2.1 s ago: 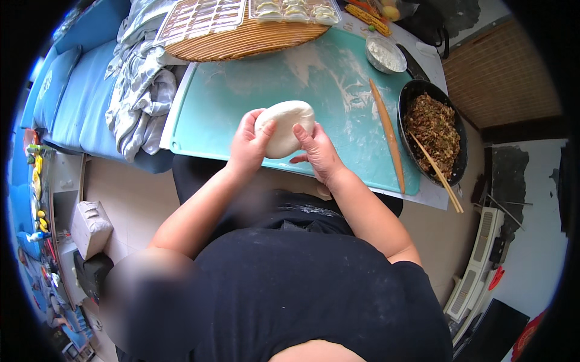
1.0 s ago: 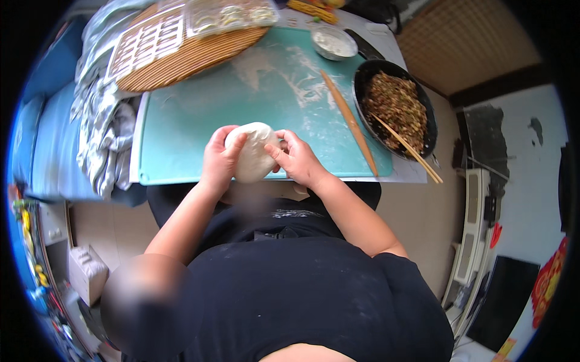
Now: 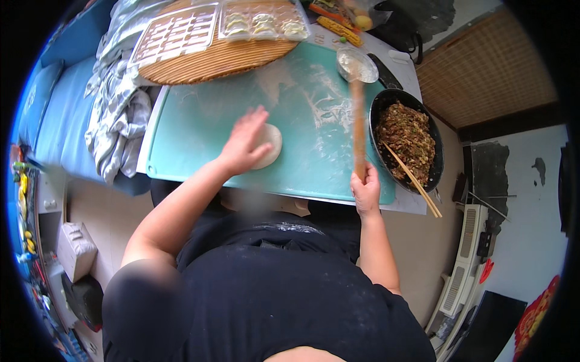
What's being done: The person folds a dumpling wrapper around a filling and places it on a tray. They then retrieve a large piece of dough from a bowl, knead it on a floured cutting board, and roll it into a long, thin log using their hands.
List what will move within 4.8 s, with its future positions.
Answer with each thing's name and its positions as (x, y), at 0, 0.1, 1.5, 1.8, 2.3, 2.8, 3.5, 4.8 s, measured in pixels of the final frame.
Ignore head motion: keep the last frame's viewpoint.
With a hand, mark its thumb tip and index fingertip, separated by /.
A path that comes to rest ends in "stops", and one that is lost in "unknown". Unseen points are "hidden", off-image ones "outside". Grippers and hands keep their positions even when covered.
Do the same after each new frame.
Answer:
white dough: (267, 146) (267, 146) (265, 145) (246, 141) (203, 149) (250, 158) (268, 165) (276, 166)
wooden rolling pin: (359, 134) (382, 127) (328, 119) (338, 136) (356, 132) stops
left hand: (266, 148)/(258, 116) (252, 145)/(242, 118) (264, 147)/(248, 136) (240, 140)/(234, 126) (195, 144)/(198, 141) (251, 162)/(248, 145) (257, 170)/(258, 156) (270, 172)/(273, 172)
right hand: (351, 174)/(358, 161) (351, 169)/(356, 157) (338, 147)/(347, 142) (325, 154)/(329, 139) (281, 182)/(274, 160) (265, 163)/(267, 147) (273, 165)/(278, 148) (268, 154)/(273, 144)

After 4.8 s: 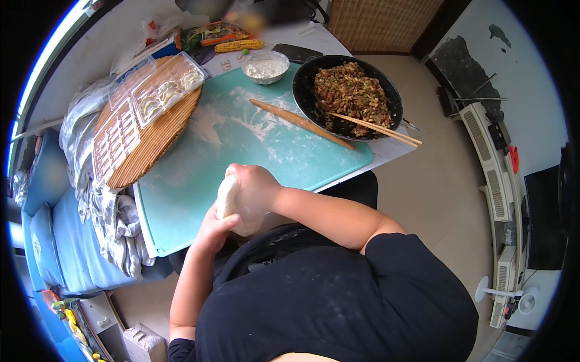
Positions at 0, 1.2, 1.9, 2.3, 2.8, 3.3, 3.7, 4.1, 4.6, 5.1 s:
white dough: (230, 199) (233, 200) (230, 193) (229, 201) (210, 208) (204, 196) (212, 188) (196, 203) (231, 200) (233, 204)
left hand: (233, 205)/(243, 201) (234, 205)/(248, 202) (234, 206)/(240, 196) (211, 211)/(238, 198) (178, 194)/(211, 184) (169, 178)/(192, 169) (178, 186)/(203, 194) (175, 197)/(192, 214) (215, 221)/(238, 200) (191, 210)/(241, 206)
right hand: (230, 190)/(230, 180) (239, 190)/(239, 186) (233, 181)/(234, 170) (229, 176)/(227, 167) (226, 184)/(224, 159) (228, 209)/(219, 196) (232, 194)/(229, 189) (240, 184)/(242, 156) (237, 185)/(232, 170) (236, 182)/(236, 174)

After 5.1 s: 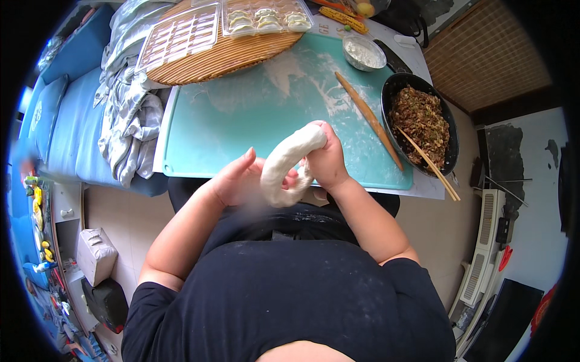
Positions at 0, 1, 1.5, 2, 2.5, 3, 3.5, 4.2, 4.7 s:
white dough: (288, 161) (290, 154) (290, 153) (285, 150) (281, 142) (279, 147) (283, 161) (286, 154) (284, 154)
left hand: (250, 144)/(295, 168) (298, 167)/(289, 188) (293, 151)/(288, 171) (298, 171)/(295, 160) (266, 148)/(285, 139) (276, 153)/(281, 134) (292, 170)/(291, 166) (292, 163)/(274, 180) (293, 160)/(281, 172)
right hand: (298, 141)/(302, 133) (300, 127)/(306, 120) (300, 133)/(304, 120) (291, 146)/(296, 134) (295, 132)/(299, 129) (300, 143)/(302, 125) (282, 160)/(289, 146) (296, 143)/(297, 133) (294, 139)/(296, 131)

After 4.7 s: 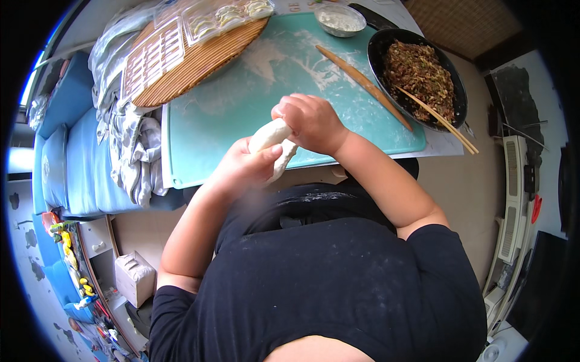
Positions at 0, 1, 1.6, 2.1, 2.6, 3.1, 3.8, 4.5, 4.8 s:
white dough: (273, 142) (272, 142) (277, 144) (277, 143) (274, 137) (273, 149) (276, 145) (264, 117) (267, 147)
left hand: (280, 146)/(273, 161) (291, 159)/(287, 141) (296, 161)/(290, 153) (284, 157)/(286, 137) (288, 152)/(280, 122) (231, 96)/(226, 106) (285, 160)/(282, 134) (236, 112)/(222, 97) (231, 160)/(217, 140)
right hand: (283, 123)/(280, 115) (276, 136)/(278, 126) (279, 134)/(279, 117) (276, 127)/(284, 130) (281, 133)/(280, 124) (299, 125)/(308, 118) (299, 164)/(288, 138) (311, 102)/(308, 78) (332, 148)/(329, 120)

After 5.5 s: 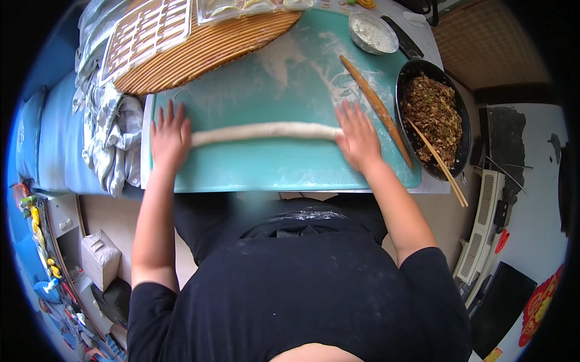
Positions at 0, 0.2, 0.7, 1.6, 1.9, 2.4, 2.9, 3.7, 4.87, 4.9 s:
white dough: (267, 129) (271, 169) (270, 172) (268, 121) (265, 161) (266, 163) (270, 170) (271, 152) (269, 129) (269, 134)
left hand: (187, 122)/(180, 105) (195, 169)/(188, 146) (188, 164)/(184, 145) (253, 102)/(246, 82) (245, 176)/(240, 150) (222, 177)/(213, 151) (210, 174)/(195, 149) (191, 157)/(184, 135) (262, 116)/(256, 94) (262, 120)/(257, 98)
right hand: (336, 137)/(339, 109) (341, 177)/(346, 149) (341, 176)/(347, 148) (287, 104)/(301, 77) (303, 183)/(299, 152) (317, 182)/(316, 153) (340, 183)/(345, 153) (352, 172)/(355, 145) (284, 122)/(288, 96) (284, 125)/(285, 98)

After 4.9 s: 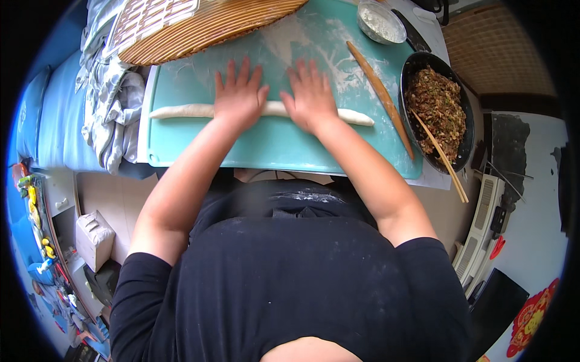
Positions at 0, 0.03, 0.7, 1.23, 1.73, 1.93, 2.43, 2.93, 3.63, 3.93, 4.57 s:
white dough: (269, 109) (269, 113) (264, 146) (264, 145) (263, 152) (260, 113) (256, 112) (255, 118) (258, 110) (259, 142) (255, 125)
left hand: (262, 94)/(258, 73) (262, 99)/(259, 77) (239, 153)/(239, 128) (213, 152)/(204, 125) (186, 146)/(172, 127) (170, 97)/(159, 85) (159, 97)/(146, 87) (152, 105)/(138, 98) (248, 93)/(237, 73) (242, 157)/(234, 128) (209, 121)/(196, 100)
right hand: (284, 102)/(289, 76) (284, 105)/(287, 79) (310, 160)/(308, 133) (325, 158)/(329, 129) (345, 164)/(351, 136) (354, 121)/(358, 98) (354, 117)/(358, 96) (350, 117)/(361, 98) (275, 95)/(289, 72) (292, 165)/(287, 136) (309, 131)/(316, 103)

